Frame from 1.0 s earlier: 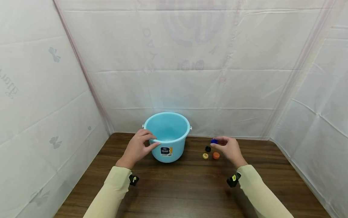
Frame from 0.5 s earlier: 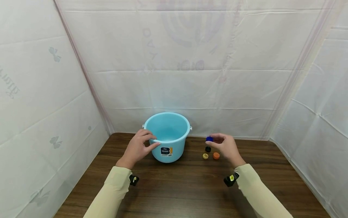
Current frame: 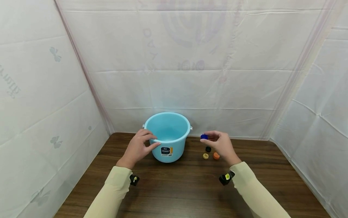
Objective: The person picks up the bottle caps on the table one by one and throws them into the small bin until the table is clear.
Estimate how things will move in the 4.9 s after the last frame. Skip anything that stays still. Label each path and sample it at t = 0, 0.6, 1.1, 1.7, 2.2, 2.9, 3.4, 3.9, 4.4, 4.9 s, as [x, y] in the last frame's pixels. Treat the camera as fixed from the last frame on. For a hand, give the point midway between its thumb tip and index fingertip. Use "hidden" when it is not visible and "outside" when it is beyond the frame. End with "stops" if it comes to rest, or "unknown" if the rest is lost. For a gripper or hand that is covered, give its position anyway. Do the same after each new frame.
blue bottle cap: [204, 137] [197, 132] [189, 129] [182, 127] [180, 126] [178, 126] hidden hidden hidden hidden
right hand: [198, 138] [190, 133] [183, 130] [176, 128] [174, 126] [172, 126] [173, 126] [177, 126] [185, 128] [192, 132]

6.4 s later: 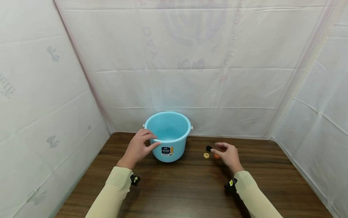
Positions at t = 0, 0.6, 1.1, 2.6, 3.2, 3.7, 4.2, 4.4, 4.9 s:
orange bottle cap: [217, 156] [217, 156] [217, 155] [217, 155] [217, 152] [216, 148] [214, 144] [213, 143] [207, 139]
right hand: [209, 147] [211, 152] [212, 155] [212, 156] [212, 152] [211, 149] [209, 146] [207, 144] [201, 140]

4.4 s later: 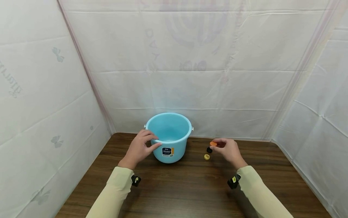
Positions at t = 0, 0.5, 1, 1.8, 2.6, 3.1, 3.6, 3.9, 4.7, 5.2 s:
orange bottle cap: [214, 144] [209, 140] [203, 135] [192, 128] [182, 126] [179, 127] hidden hidden hidden hidden
right hand: [208, 145] [202, 141] [196, 137] [186, 129] [176, 126] [173, 128] [173, 126] [175, 126] [182, 125] [191, 128]

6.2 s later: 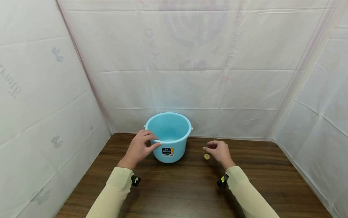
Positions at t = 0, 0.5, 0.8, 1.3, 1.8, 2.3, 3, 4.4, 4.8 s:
yellow bottle cap: [207, 156] [207, 156] [206, 156] [206, 157] [206, 156] [207, 157] [207, 157] [201, 142] [199, 137]
right hand: [201, 147] [201, 154] [201, 156] [201, 158] [201, 158] [202, 158] [202, 157] [196, 144] [193, 139]

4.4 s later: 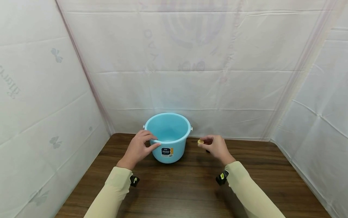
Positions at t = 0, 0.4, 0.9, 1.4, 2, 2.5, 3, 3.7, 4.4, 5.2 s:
yellow bottle cap: [201, 142] [198, 137] [194, 131] [187, 128] [181, 127] [179, 127] [177, 133] hidden hidden hidden
right hand: [195, 144] [192, 139] [188, 133] [181, 130] [176, 128] [173, 128] [172, 128] [175, 127] [184, 126] [197, 135]

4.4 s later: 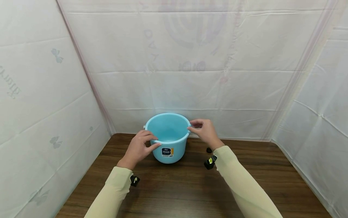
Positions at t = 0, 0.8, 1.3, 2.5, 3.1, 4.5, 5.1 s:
black bottle cap: [209, 150] [209, 150] [209, 150] [209, 149] [209, 149] [207, 142] [201, 137]
right hand: [184, 126] [197, 135] [201, 141] [204, 148] [204, 150] [202, 143] [195, 138]

